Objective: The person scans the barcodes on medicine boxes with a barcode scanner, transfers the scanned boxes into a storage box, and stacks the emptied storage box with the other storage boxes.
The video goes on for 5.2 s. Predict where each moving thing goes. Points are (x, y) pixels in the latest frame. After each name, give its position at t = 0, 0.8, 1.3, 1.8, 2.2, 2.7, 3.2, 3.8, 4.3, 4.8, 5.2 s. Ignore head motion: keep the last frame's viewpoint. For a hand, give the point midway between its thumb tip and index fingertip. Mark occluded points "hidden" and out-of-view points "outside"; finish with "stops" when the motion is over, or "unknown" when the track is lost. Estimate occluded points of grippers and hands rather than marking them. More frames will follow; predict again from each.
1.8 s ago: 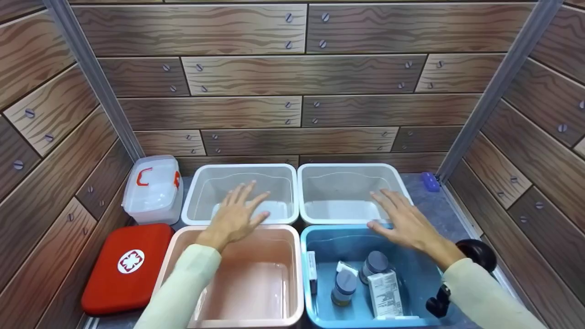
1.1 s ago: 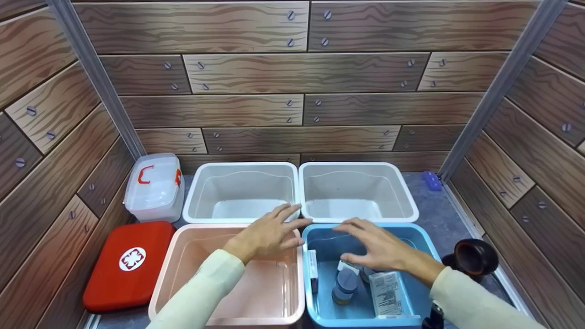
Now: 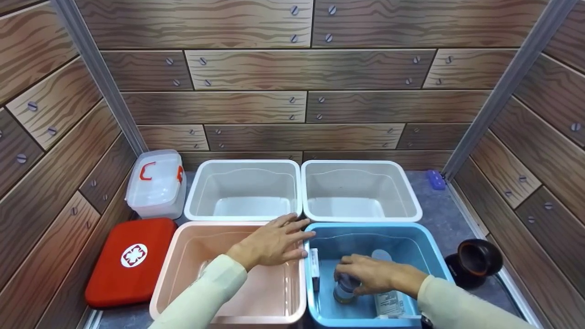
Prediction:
gray-capped medicine bottle with white and yellow label: (345, 289) (357, 264) (376, 233) (383, 230) (384, 230) (397, 227) (453, 235) (475, 263) (469, 280) (469, 272) (465, 274)
right hand: (352, 290) (368, 259) (391, 233) (398, 228) (399, 232) (412, 227) (468, 235) (488, 266) (481, 283) (482, 277) (473, 278)

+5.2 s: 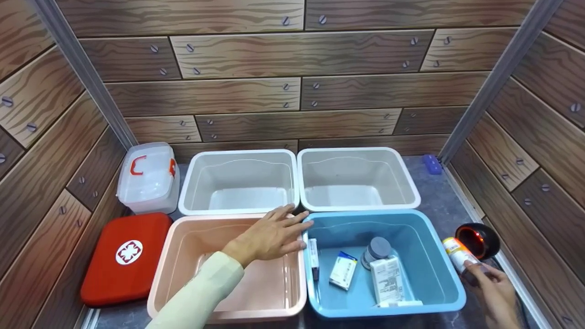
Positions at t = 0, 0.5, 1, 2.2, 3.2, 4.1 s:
gray-capped medicine bottle with white and yellow label: (463, 258) (460, 259) (472, 225) (334, 156) (274, 173) (263, 197)
right hand: (470, 262) (468, 268) (483, 229) (349, 156) (288, 168) (282, 183)

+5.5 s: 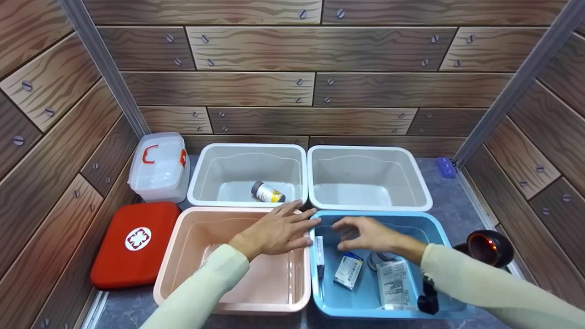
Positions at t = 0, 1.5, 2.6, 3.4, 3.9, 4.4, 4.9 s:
red and white medicine box: (320, 256) (353, 241) (384, 216) (479, 219) (490, 251) (477, 267) (468, 262)
right hand: (342, 238) (364, 241) (401, 215) (501, 215) (510, 245) (494, 264) (476, 262)

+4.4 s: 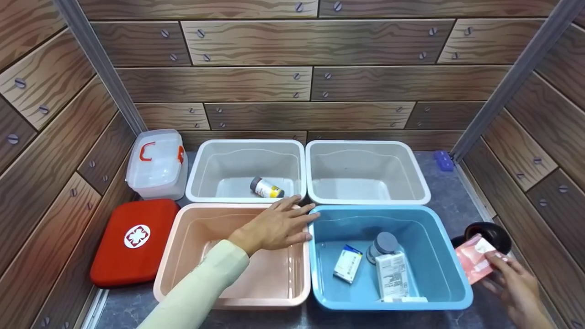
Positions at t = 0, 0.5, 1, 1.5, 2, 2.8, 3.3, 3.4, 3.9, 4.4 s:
red and white medicine box: (475, 259) (466, 254) (466, 255) (467, 255) (464, 255) (466, 257) (466, 254) (466, 252) (470, 243) (470, 187)
right hand: (492, 255) (474, 254) (473, 252) (473, 252) (466, 258) (471, 257) (472, 257) (471, 255) (478, 245) (489, 189)

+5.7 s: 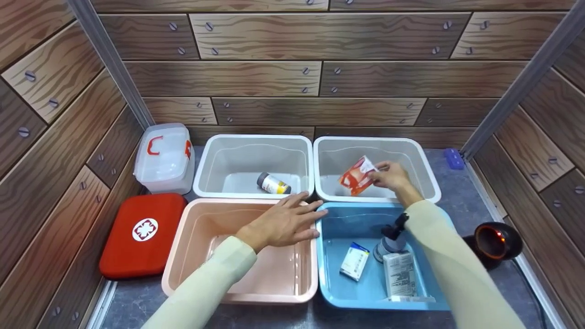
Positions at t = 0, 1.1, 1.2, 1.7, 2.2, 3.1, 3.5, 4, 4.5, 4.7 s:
red and white medicine box: (359, 175) (359, 188) stops
gray-capped medicine bottle with white and yellow label: (390, 247) (390, 247) (390, 247) (386, 247) (384, 230) (431, 223) (444, 229) (459, 232) (481, 235) (488, 236)
right hand: (378, 176) (385, 214) (386, 224) (387, 247) (396, 227) (447, 227) (461, 233) (477, 239) (492, 243) (499, 244)

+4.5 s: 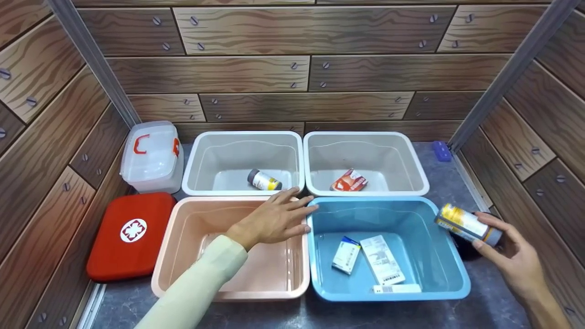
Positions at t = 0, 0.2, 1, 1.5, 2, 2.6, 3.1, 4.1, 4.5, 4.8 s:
gray-capped medicine bottle with white and yellow label: (468, 225) (475, 225) (466, 248) (465, 251) (465, 252) (464, 250) stops
right hand: (479, 232) (485, 233) (473, 248) (475, 252) (476, 254) (471, 255) (475, 251) (476, 247) stops

